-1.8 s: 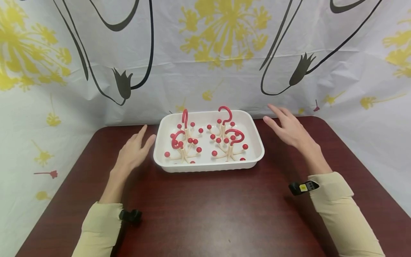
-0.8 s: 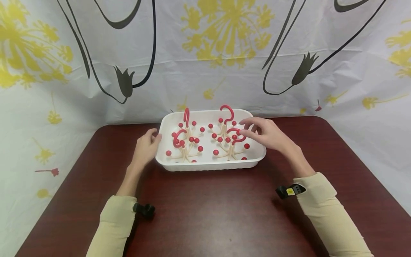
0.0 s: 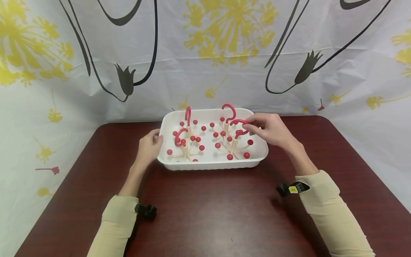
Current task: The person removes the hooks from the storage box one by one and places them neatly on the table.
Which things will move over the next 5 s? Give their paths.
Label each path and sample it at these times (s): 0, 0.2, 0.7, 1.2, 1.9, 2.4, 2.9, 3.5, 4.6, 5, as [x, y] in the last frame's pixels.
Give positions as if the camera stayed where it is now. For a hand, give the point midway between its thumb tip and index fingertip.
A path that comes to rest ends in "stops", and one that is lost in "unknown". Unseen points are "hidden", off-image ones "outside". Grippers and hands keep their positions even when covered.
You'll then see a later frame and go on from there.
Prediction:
red and beige multi-prong hook: [234, 142] [238, 139] [252, 128] [270, 119] [284, 120] [278, 123] stops
right hand: [248, 128] [253, 123] [269, 112] [287, 102] [299, 103] [292, 108] [295, 106] [283, 98] [240, 111] [235, 114]

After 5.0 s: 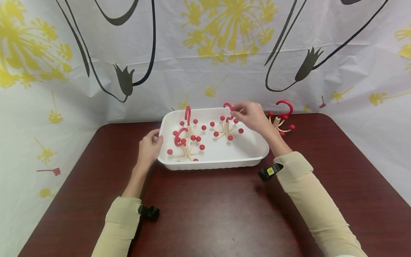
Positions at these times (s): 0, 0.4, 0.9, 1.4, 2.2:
red and beige multi-prong hook: [226, 125] [228, 124] [232, 117] [247, 104] [284, 87]
right hand: [235, 113] [235, 114] [243, 105] [261, 91] [305, 73]

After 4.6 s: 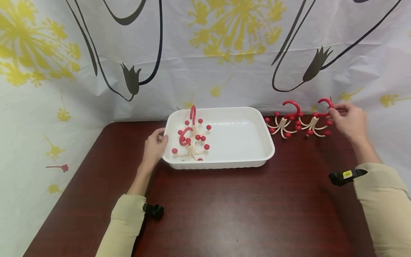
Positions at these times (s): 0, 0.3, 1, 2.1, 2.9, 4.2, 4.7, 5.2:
red and beige multi-prong hook: [190, 148] [190, 148] [190, 148] [190, 148] [190, 148] [190, 147] [193, 141] [206, 134]
right hand: [335, 108] [340, 105] [323, 92] [264, 93] [222, 110] [192, 132] [196, 122] [213, 116]

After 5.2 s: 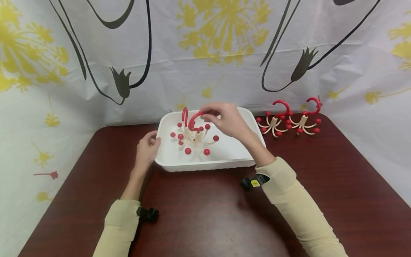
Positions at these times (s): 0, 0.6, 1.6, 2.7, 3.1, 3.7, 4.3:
red and beige multi-prong hook: [198, 136] [231, 125] [284, 123] [321, 129] [326, 135] [323, 139] [323, 139]
right hand: [204, 117] [242, 105] [303, 102] [348, 112] [350, 119] [348, 125] [352, 119]

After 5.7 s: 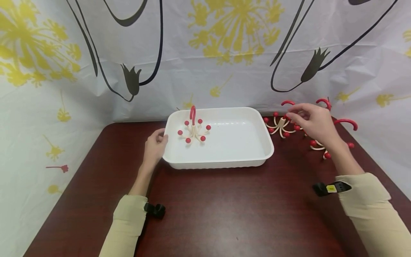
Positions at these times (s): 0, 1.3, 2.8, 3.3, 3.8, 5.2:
red and beige multi-prong hook: [194, 128] [194, 128] [195, 127] [203, 121] [222, 116] [271, 118]
right hand: [292, 114] [220, 118] [195, 118] [202, 110] [221, 101] [279, 104]

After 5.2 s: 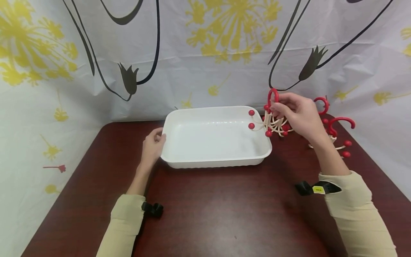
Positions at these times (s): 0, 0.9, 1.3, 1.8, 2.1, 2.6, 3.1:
red and beige multi-prong hook: [268, 116] [292, 129] [296, 136] [294, 141] stops
right hand: [277, 103] [304, 118] [308, 125] [306, 131] stops

